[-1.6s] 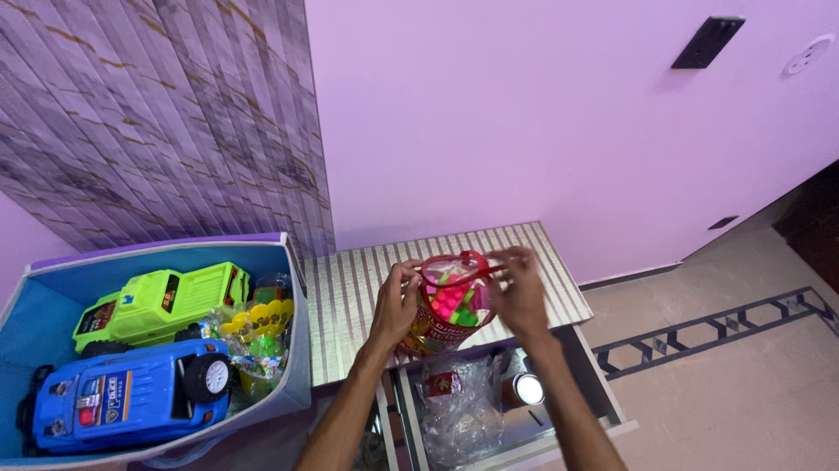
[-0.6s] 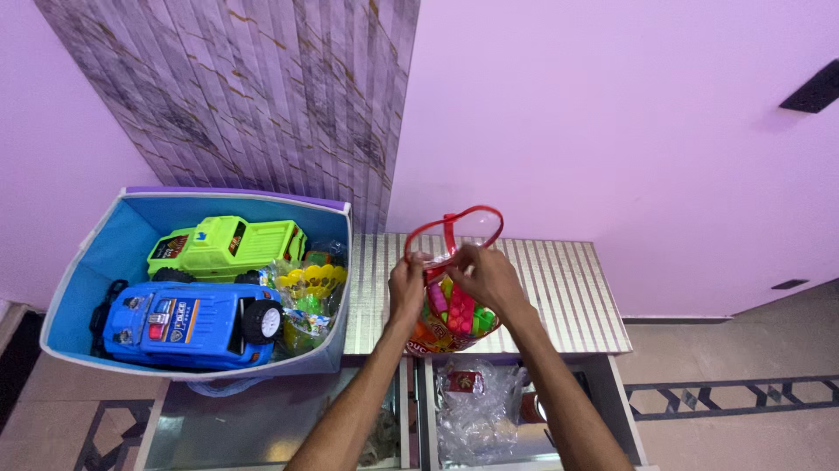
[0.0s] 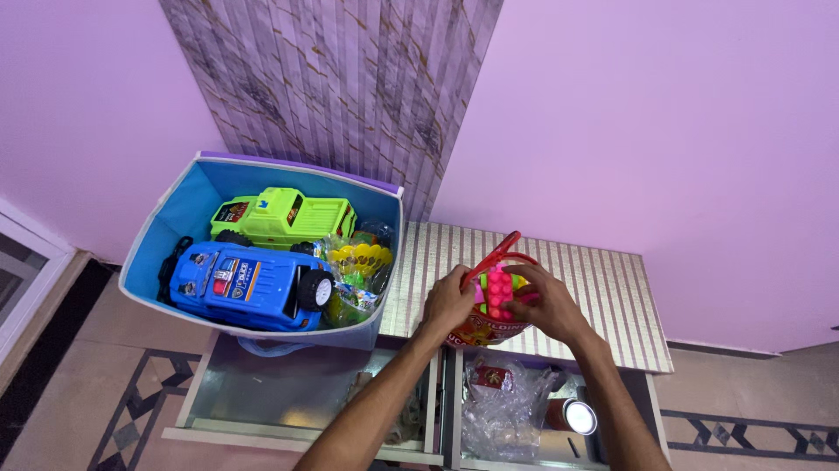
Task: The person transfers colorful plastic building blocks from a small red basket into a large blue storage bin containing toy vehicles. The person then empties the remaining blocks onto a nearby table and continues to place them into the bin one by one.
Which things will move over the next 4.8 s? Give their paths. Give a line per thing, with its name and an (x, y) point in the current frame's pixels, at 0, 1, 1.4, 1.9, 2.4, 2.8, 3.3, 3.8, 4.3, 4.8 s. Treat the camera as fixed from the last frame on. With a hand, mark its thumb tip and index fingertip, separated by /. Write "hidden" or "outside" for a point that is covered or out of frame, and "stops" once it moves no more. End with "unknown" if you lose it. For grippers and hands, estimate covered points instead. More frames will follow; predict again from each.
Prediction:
red-trimmed plastic bag of building blocks: (496, 305) (427, 191) (334, 237) (331, 237) (278, 219) (285, 209) (286, 204) (298, 204) (319, 208) (283, 245)
blue fabric storage bin with purple lid: (269, 251) (269, 251) (269, 251) (269, 251) (269, 251) (269, 251) (269, 251) (269, 251) (269, 251) (267, 273)
red-pink block with green wheels: (498, 290) (413, 300) (253, 325) hidden hidden hidden hidden hidden hidden hidden
left hand: (474, 282)/(470, 275) (427, 213)/(402, 176) (341, 256)/(299, 194) (325, 286)/(311, 225) (217, 220)/(184, 167) (236, 221)/(230, 190) (238, 220)/(233, 187) (256, 194)/(255, 169) (252, 215)/(252, 174) (254, 260)/(230, 215)
right hand: (505, 307)/(503, 270) (456, 192)/(455, 156) (363, 251)/(357, 215) (357, 299)/(377, 240) (215, 246)/(228, 194) (220, 248)/(211, 205) (224, 248)/(213, 206) (257, 248)/(249, 193) (395, 198)/(393, 193) (399, 209)/(396, 208)

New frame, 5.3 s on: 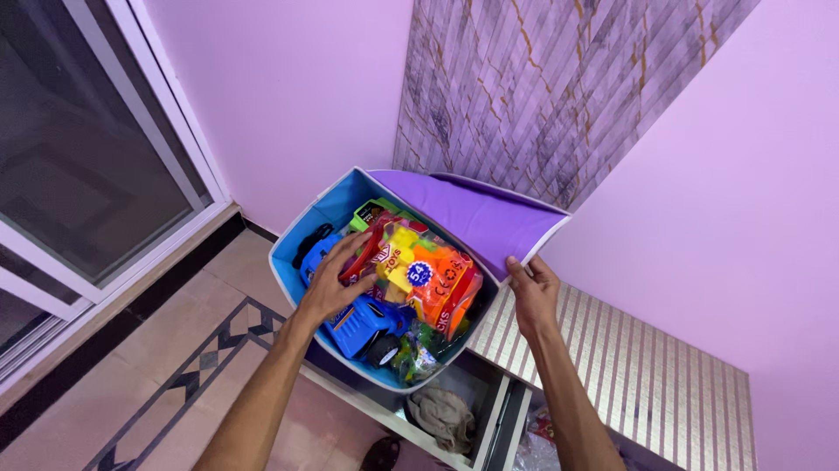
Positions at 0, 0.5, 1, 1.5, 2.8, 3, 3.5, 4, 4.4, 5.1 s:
red-trimmed plastic bag of building blocks: (417, 271) (403, 282) hidden hidden (428, 259) (428, 259) (428, 259) (428, 259) (428, 259) (424, 225)
blue fabric storage bin with purple lid: (384, 283) (378, 288) (371, 288) (403, 277) (402, 271) (393, 272) (395, 263) (416, 258) (422, 254) (417, 247)
left hand: (375, 279)/(368, 233) (359, 287)/(343, 241) (360, 286)/(352, 264) (343, 253)/(361, 231) (321, 281)/(319, 280) (308, 297)/(311, 294) (309, 287)/(310, 284) (329, 261)/(328, 266) (344, 250)/(328, 264) (395, 205)/(369, 194)
right hand: (510, 260)/(509, 251) (494, 266)/(493, 255) (502, 272)/(487, 257) (521, 238)/(507, 218) (512, 225)/(508, 239) (518, 217)/(507, 237) (515, 220)/(502, 227) (526, 218)/(512, 217) (536, 213)/(513, 216) (494, 276)/(521, 217)

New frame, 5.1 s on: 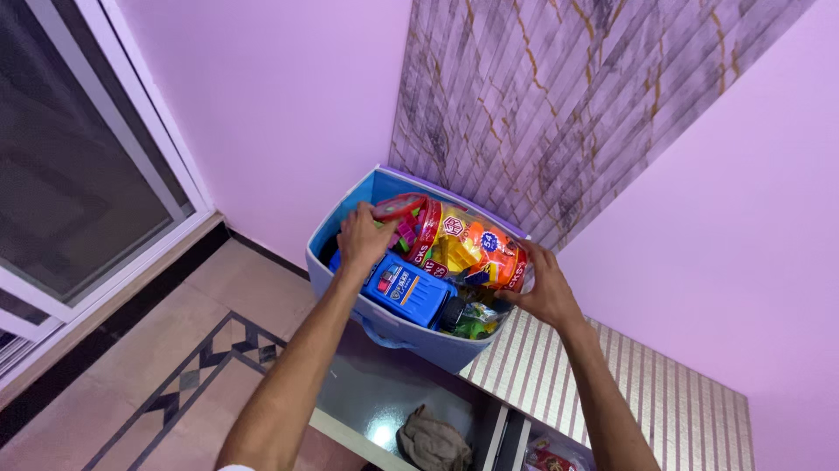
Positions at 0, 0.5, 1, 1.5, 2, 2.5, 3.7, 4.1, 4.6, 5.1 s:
red-trimmed plastic bag of building blocks: (465, 246) (485, 241) (615, 263) (666, 370) (688, 388) (728, 431) (607, 347) (588, 315) (577, 305) (581, 328)
red-pink block with green wheels: hidden hidden hidden hidden (578, 340) (579, 370) (545, 259) (502, 268) (494, 270) (503, 270)
left hand: (397, 222)/(371, 210) (429, 212)/(433, 216) (573, 198)/(571, 206) (606, 298)/(614, 280) (582, 318)/(586, 307) (551, 331)/(550, 326) (542, 352)/(544, 333) (544, 359)/(548, 337) (540, 354)/(549, 329) (534, 354)/(545, 330)
right hand: (497, 294)/(524, 236) (503, 286)/(526, 245) (567, 317)/(596, 292) (593, 414)/(601, 384) (600, 404)/(605, 377) (624, 380)/(629, 362) (561, 272)/(565, 264) (491, 275)/(511, 273) (512, 272)/(508, 271) (522, 283)/(511, 258)

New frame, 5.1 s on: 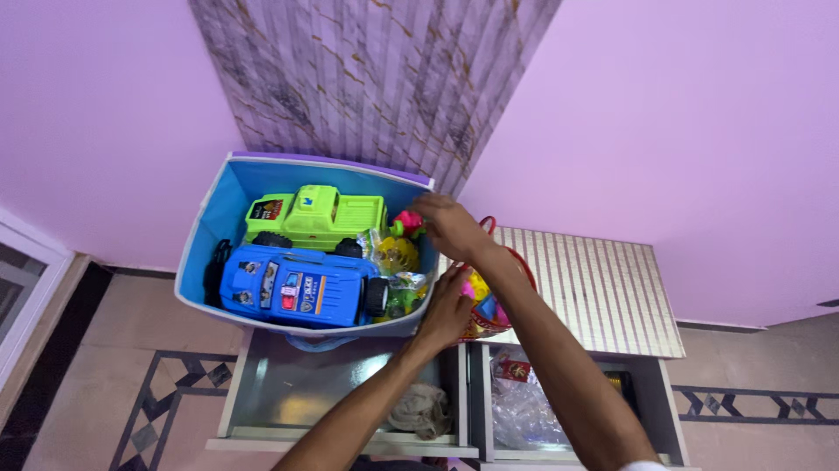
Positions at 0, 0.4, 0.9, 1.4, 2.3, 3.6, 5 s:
red-trimmed plastic bag of building blocks: (490, 301) (491, 300) (493, 302) (486, 297) (485, 296) (477, 301) (472, 303)
pink square block: (516, 305) (516, 305) (504, 298) (422, 215) (415, 237) stops
wide yellow block piece: (495, 278) (495, 278) (495, 278) (495, 278) (482, 279) (492, 236) (367, 212)
left hand: (466, 295)/(469, 267) (459, 289)/(474, 265) (466, 290)/(474, 272) (453, 288)/(457, 284) (446, 283)/(454, 282) (445, 286)/(445, 275) (439, 279)/(441, 274)
right hand: (432, 231)/(411, 209) (511, 283)/(502, 269) (526, 312)/(508, 289) (438, 230)/(429, 200) (490, 295)/(496, 278) (499, 252)/(492, 217) (444, 226)/(445, 218)

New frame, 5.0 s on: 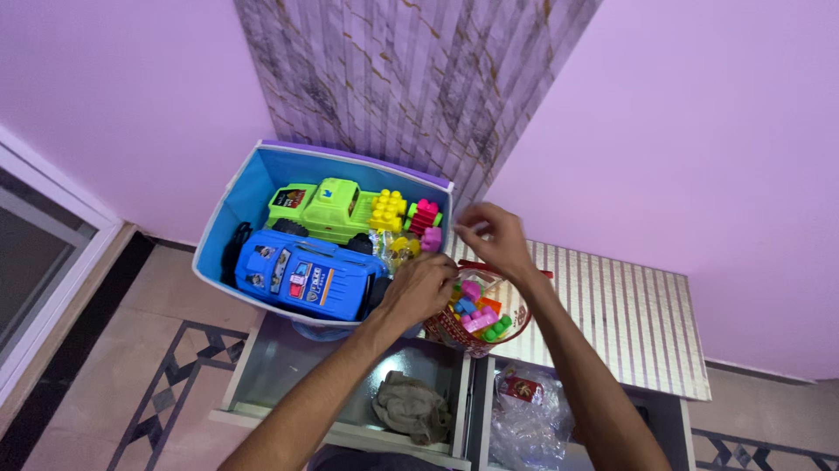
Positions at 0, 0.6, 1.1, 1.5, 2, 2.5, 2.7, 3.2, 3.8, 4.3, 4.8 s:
narrow pink block: (480, 321) (480, 321) (477, 308) (498, 286) (407, 207) (358, 214) stops
small pink block: (471, 290) (471, 290) (471, 290) (471, 290) (471, 290) (471, 290) (471, 290) (459, 297) (430, 212) (363, 195) (369, 199)
right hand: (460, 231)/(462, 223) (469, 327)/(467, 285) (476, 306)/(481, 291) (509, 284)/(500, 271) (427, 203)/(416, 191) (403, 190)/(389, 176) (475, 223)/(471, 216) (460, 306)/(460, 282) (443, 228)/(439, 199) (372, 209)/(368, 181) (490, 318)/(485, 301)

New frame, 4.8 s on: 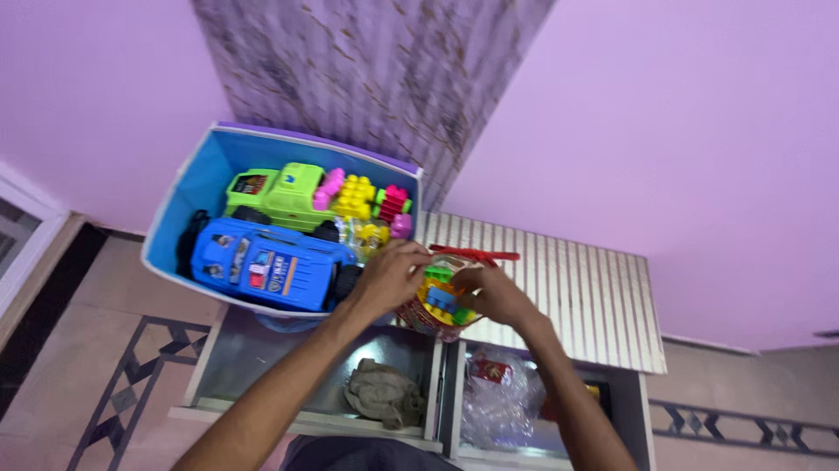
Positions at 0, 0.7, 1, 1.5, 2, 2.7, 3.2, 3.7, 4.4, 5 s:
blue block: (442, 300) (459, 253) (401, 214) (385, 217) (385, 217) (385, 217) (385, 217) hidden hidden hidden
long yellow block: hidden (440, 305) (440, 305) (440, 305) (447, 304) (461, 308) (421, 218) (384, 223) (383, 235) (383, 235)
right hand: (460, 302)/(455, 284) (463, 266)/(462, 248) (414, 219)/(400, 200) (431, 221)/(430, 217) (464, 314)/(444, 281) (473, 323)/(462, 290) (436, 237)/(436, 206) (407, 220)/(385, 200) (462, 268)/(456, 261) (448, 305)/(430, 282)

